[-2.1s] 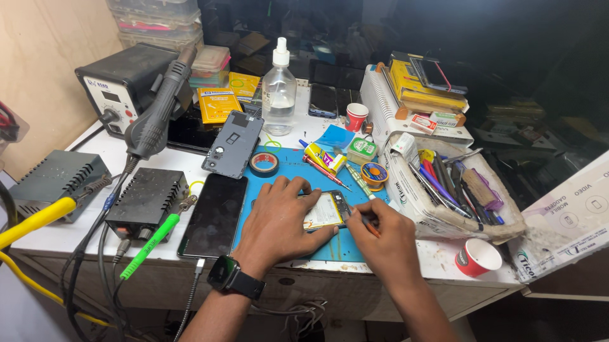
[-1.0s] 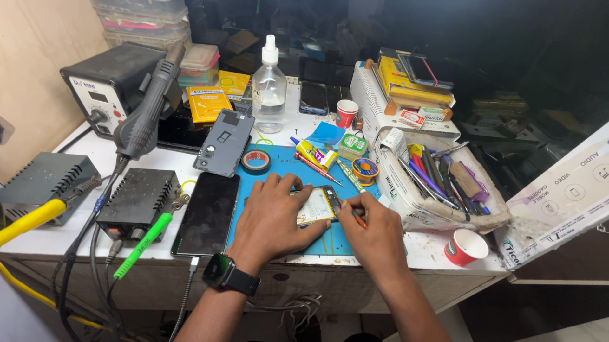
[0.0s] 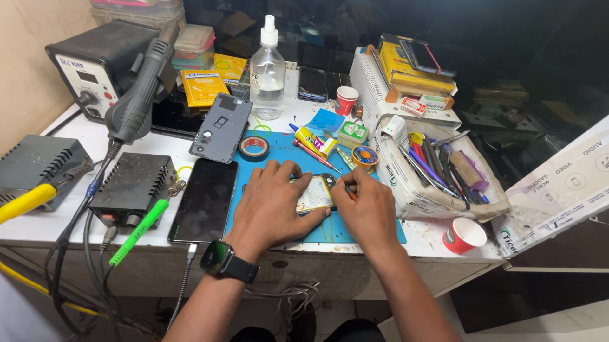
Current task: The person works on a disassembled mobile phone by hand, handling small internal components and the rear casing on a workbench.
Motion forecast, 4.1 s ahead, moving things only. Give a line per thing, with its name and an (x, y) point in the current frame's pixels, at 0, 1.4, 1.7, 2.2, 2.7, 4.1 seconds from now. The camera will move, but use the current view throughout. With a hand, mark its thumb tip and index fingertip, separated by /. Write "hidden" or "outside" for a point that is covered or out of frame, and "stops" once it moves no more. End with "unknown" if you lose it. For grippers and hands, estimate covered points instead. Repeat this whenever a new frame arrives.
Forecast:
opened smartphone body: (301, 195) (302, 197) (302, 197) (303, 193) (287, 180) (292, 187)
gray phone back cover: (221, 128) (221, 128) (221, 128) (221, 128) (221, 128) (283, 163)
orange precision screwdriver: (349, 192) (351, 178) (358, 180) (371, 184) stops
left hand: (324, 213)/(309, 178) (324, 216)/(309, 179) (324, 215)/(310, 179) (326, 211)/(306, 179) (322, 191)/(297, 176) (278, 186)/(265, 165)
right hand: (338, 185)/(344, 187) (336, 178)/(340, 171) (333, 175)/(335, 165) (345, 173)/(354, 174) (355, 177)/(363, 174) (357, 181)/(362, 179)

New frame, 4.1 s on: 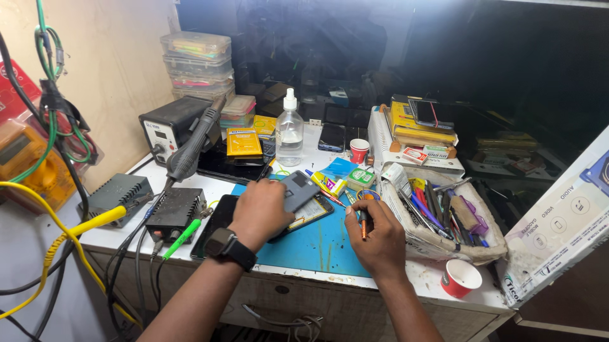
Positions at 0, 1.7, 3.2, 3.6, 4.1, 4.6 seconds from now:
opened smartphone body: (299, 217) (288, 195) stops
gray phone back cover: (290, 195) (288, 300) (296, 237) (298, 234) (295, 234) (306, 228)
orange precision screwdriver: (363, 219) (312, 176) (378, 248) (376, 254) (390, 255) (410, 255)
left hand: (287, 215)/(278, 197) (285, 325)/(266, 297) (331, 245)/(325, 221) (333, 242)/(322, 206) (336, 237)/(343, 240) (333, 240)/(305, 209)
right hand: (349, 211)/(354, 210) (292, 200)/(309, 179) (360, 241)/(362, 241) (359, 248)/(363, 246) (374, 247)/(374, 246) (397, 241)/(394, 242)

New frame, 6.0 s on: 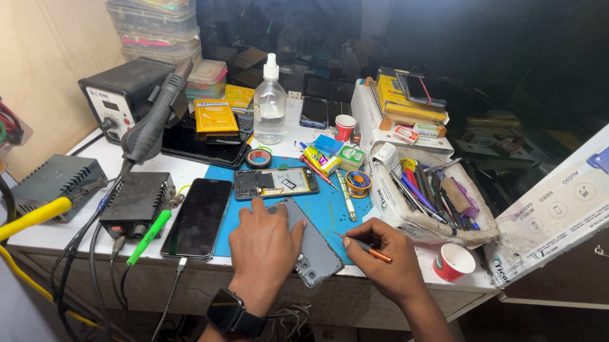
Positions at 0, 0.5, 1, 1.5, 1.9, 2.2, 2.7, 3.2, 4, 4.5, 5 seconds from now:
orange precision screwdriver: (365, 248) (356, 243) (355, 239) (360, 238) (359, 238) (358, 237) (356, 236) stops
left hand: (302, 225)/(283, 210) (304, 223)/(301, 218) (304, 226)/(302, 223) stops
right hand: (348, 243)/(350, 241) (339, 238)/(340, 240) (337, 236)/(338, 239) (340, 236)/(341, 238) (339, 235)/(339, 236) stops

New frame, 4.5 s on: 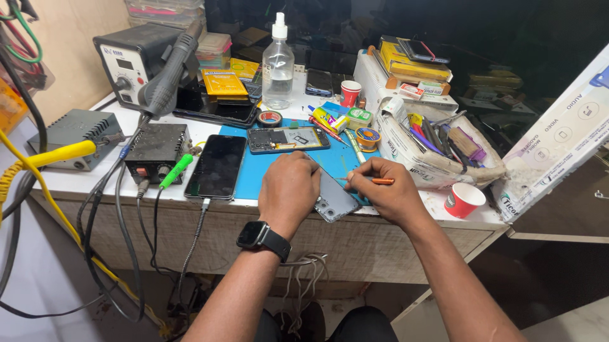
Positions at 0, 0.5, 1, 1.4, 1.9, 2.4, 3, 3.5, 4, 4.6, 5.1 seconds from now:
gray phone back cover: (327, 191) (328, 190) (327, 191) (317, 183) (317, 183) (328, 191) stops
left hand: (317, 170)/(315, 171) (318, 171)/(316, 171) (318, 170)/(314, 172) (324, 183)/(320, 181) (398, 248)/(402, 255) (321, 172)/(314, 168) stops

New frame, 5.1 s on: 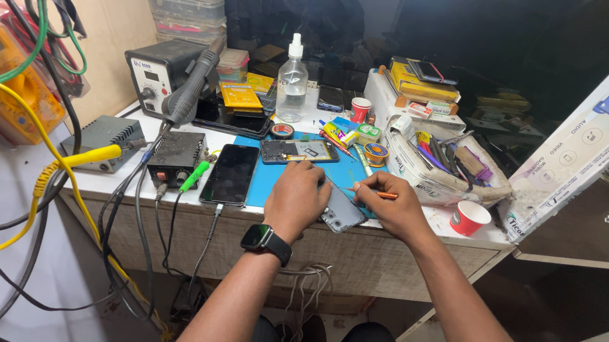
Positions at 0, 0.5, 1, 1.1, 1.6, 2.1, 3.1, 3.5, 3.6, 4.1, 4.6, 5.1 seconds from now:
orange precision screwdriver: (374, 193) (371, 192) (379, 184) (377, 185) (376, 161) (394, 170) (369, 187) (373, 184) (370, 185) stops
left hand: (329, 184)/(321, 183) (329, 184)/(321, 183) (326, 182)/(319, 181) (322, 180)/(318, 179) (335, 176)/(333, 178) (330, 170)/(335, 152) (327, 175)/(315, 161) stops
right hand: (356, 188)/(357, 193) (355, 187)/(357, 193) (361, 181)/(362, 178) (360, 183)/(361, 177) (364, 164)/(360, 166) (377, 159)/(374, 155) (353, 186)/(358, 188) stops

